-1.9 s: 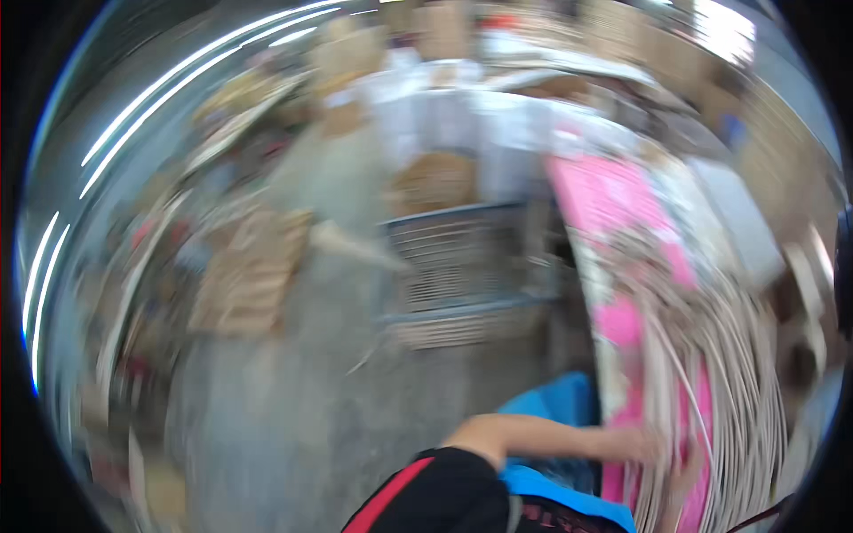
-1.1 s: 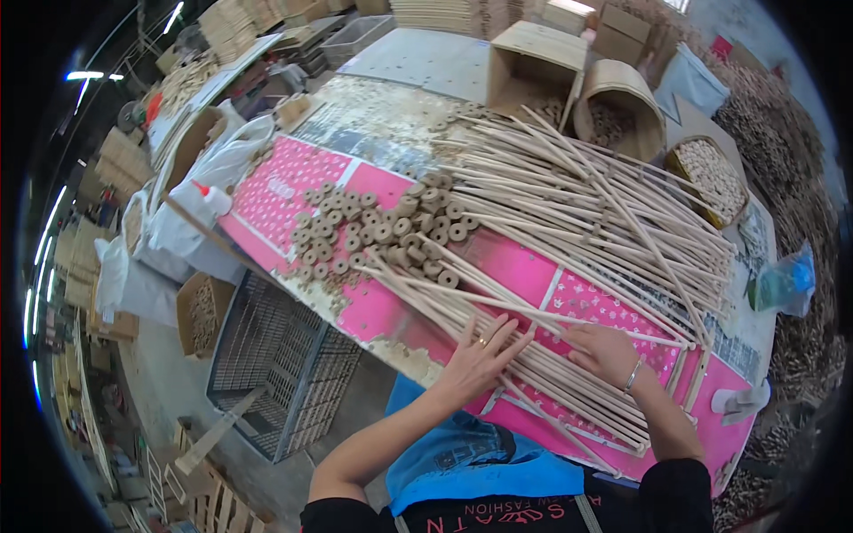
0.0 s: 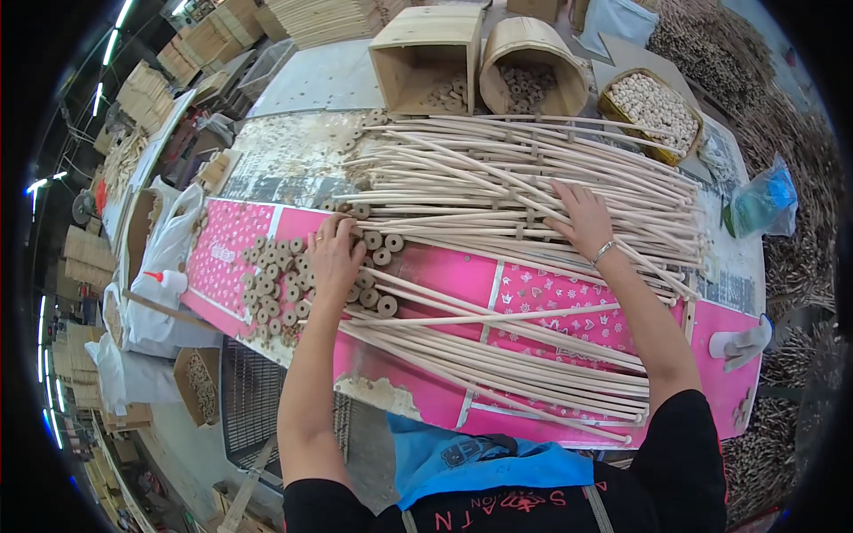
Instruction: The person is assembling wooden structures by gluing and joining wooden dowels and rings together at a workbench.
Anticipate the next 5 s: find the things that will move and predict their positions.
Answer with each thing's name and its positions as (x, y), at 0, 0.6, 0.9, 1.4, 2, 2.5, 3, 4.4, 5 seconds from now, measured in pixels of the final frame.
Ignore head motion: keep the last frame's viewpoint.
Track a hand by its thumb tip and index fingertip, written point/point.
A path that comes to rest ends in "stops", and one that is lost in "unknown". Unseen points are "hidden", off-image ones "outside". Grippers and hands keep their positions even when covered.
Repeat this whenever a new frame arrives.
bunch of ball-tipped wooden dowels: (507, 362) (516, 357) (507, 344) (495, 342) (497, 337) (507, 347) (493, 342) (541, 345) (532, 335)
left hand: (360, 245)/(351, 221) (444, 326)/(449, 285) (394, 278)/(395, 252) (375, 261)/(372, 243) (374, 263)/(365, 241) (399, 305)/(403, 293) (351, 271)/(353, 265) (468, 313)/(510, 289) (440, 282)/(464, 268)
right hand: (547, 221)/(554, 182) (568, 313)/(578, 267) (555, 319)/(557, 283) (565, 369)/(573, 321) (556, 392)/(577, 340) (544, 441)/(537, 416) (561, 416)/(559, 412) (529, 392)/(531, 384) (531, 390)/(534, 381)

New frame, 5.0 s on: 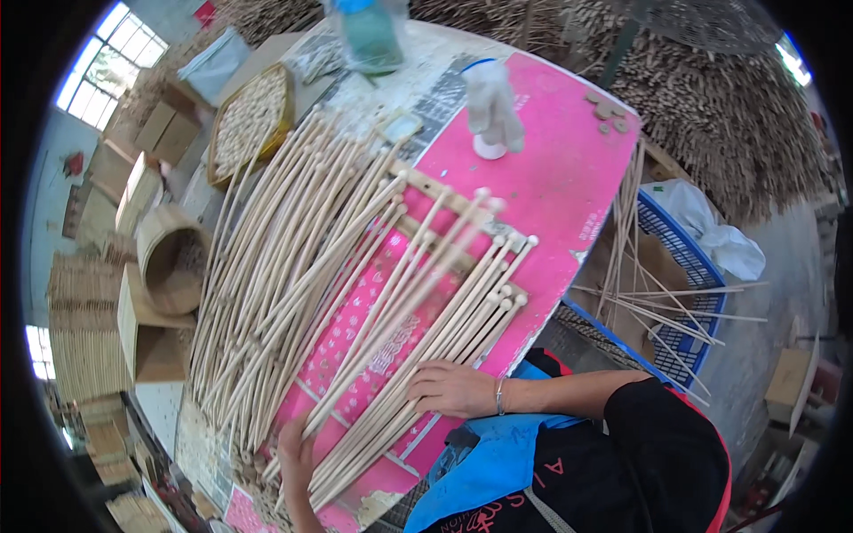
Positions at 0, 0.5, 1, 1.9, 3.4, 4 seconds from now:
bunch of ball-tipped wooden dowels: (400, 366) (403, 375) (392, 380) (393, 382) (378, 396) (394, 359)
large pile of wooden dowels fitted with rings: (273, 273) (273, 273) (273, 273) (273, 273) (255, 270) (262, 259)
left hand: (310, 436)/(305, 415) (298, 421)/(294, 404) (293, 418)/(291, 399) (305, 393)/(303, 381) (251, 353)/(237, 340) (255, 372)/(245, 358)
right hand: (433, 407)/(422, 406) (434, 408)/(422, 408) (410, 394)/(397, 392) (415, 266)/(404, 266) (316, 212)/(301, 203) (398, 265)/(382, 260)

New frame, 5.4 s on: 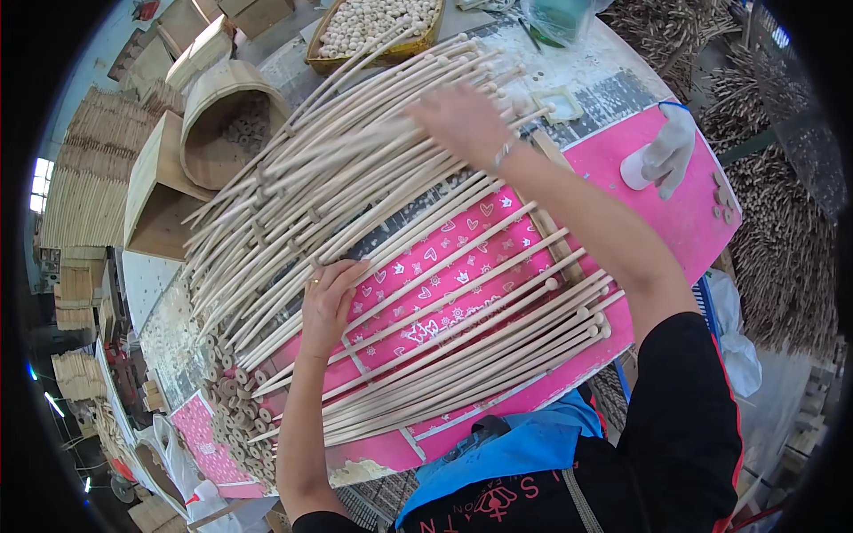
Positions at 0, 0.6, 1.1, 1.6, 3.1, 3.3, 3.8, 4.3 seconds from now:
bunch of ball-tipped wooden dowels: (433, 333) (424, 331) (438, 320) (425, 315) (437, 322) (436, 319) (429, 313) (436, 314)
left hand: (351, 291)/(364, 265) (315, 274)/(318, 256) (301, 261)/(308, 254) (305, 308)/(303, 287) (319, 363)/(318, 349) (323, 360)/(323, 345) (362, 381)/(366, 368) (407, 337)/(410, 321)
right hand: (429, 127)/(414, 115) (474, 236)/(457, 222) (470, 237)/(465, 232) (454, 211)/(451, 211) (575, 217)/(571, 211) (580, 213)/(578, 210) (563, 220)/(567, 218) (602, 268)/(593, 254)

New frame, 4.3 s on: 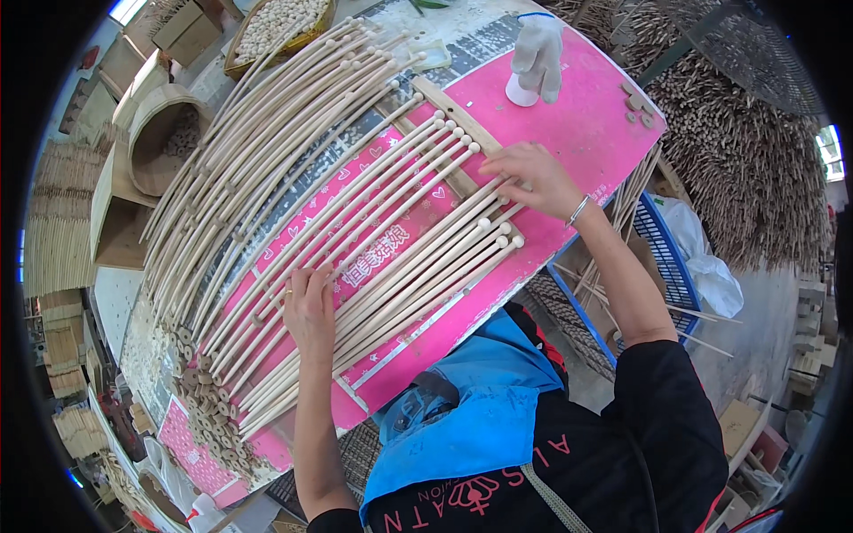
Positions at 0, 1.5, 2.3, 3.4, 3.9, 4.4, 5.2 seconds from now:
left hand: (328, 287)/(327, 270) (310, 323)/(307, 307) (311, 345)/(304, 329) (321, 353)/(319, 335) (333, 356)/(330, 339) (325, 342)/(329, 325) (362, 339)/(359, 317)
right hand: (505, 184)/(489, 171) (497, 176)/(493, 165) (494, 191)/(482, 182) (520, 183)/(516, 173) (538, 200)/(539, 193) (512, 210)/(511, 205) (517, 211)/(515, 200)

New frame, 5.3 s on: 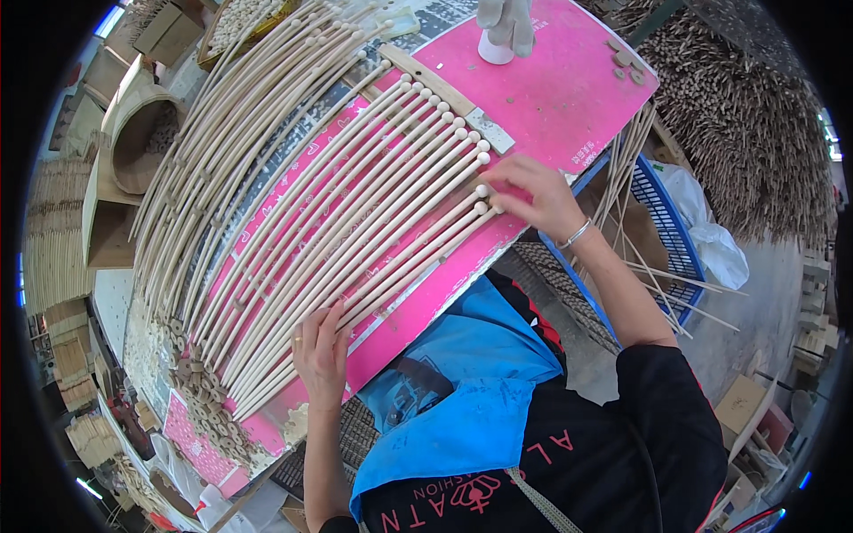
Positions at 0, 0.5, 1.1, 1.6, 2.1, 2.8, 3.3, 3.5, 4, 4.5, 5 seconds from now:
bunch of ball-tipped wooden dowels: (343, 239) (335, 238) (342, 239) (343, 240) (336, 238) (348, 212) (346, 213) (344, 219) (348, 217) (334, 223) (334, 212)
left hand: (343, 327)/(337, 304) (340, 320)/(343, 300) (357, 313)/(357, 293) (359, 330)/(362, 308) (274, 289)/(276, 262) (277, 195)/(285, 173) (358, 284)/(362, 263) (355, 290)/(358, 267) (362, 275)/(367, 253) (370, 272)/(374, 254) (280, 189)/(289, 163)
right hand: (497, 197)/(487, 176) (484, 202)/(477, 192) (506, 194)/(501, 180) (506, 178)/(504, 171) (517, 164)/(511, 159) (514, 152)/(506, 144) (505, 183)/(503, 168) (501, 181)/(498, 162) stops

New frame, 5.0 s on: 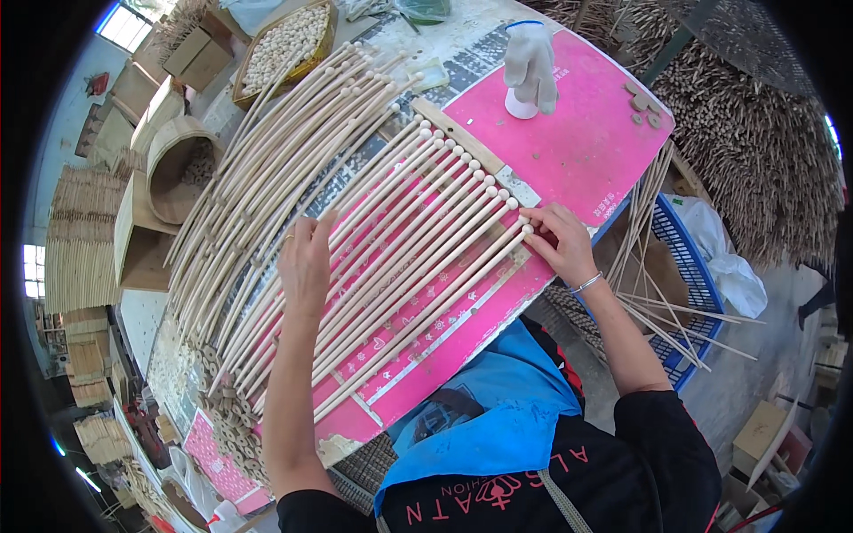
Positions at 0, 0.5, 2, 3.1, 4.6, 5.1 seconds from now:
grey work glove: (530, 64) (530, 64) (530, 64) (607, 168) (534, 195) (534, 195)
white glue bottle with red nozzle: (521, 103) (521, 103) (521, 103) (521, 103) (456, 131) (461, 132)
left hand: (321, 237)/(330, 213) (333, 227)/(343, 202) (385, 332)/(355, 301) (379, 266)/(359, 230) (363, 224)/(344, 197) (366, 224)/(344, 197)
right hand: (531, 237)/(526, 213) (530, 239)/(525, 214) (556, 172)/(563, 141) (613, 167)/(609, 155) (458, 147)/(461, 110) (456, 140)/(459, 116)

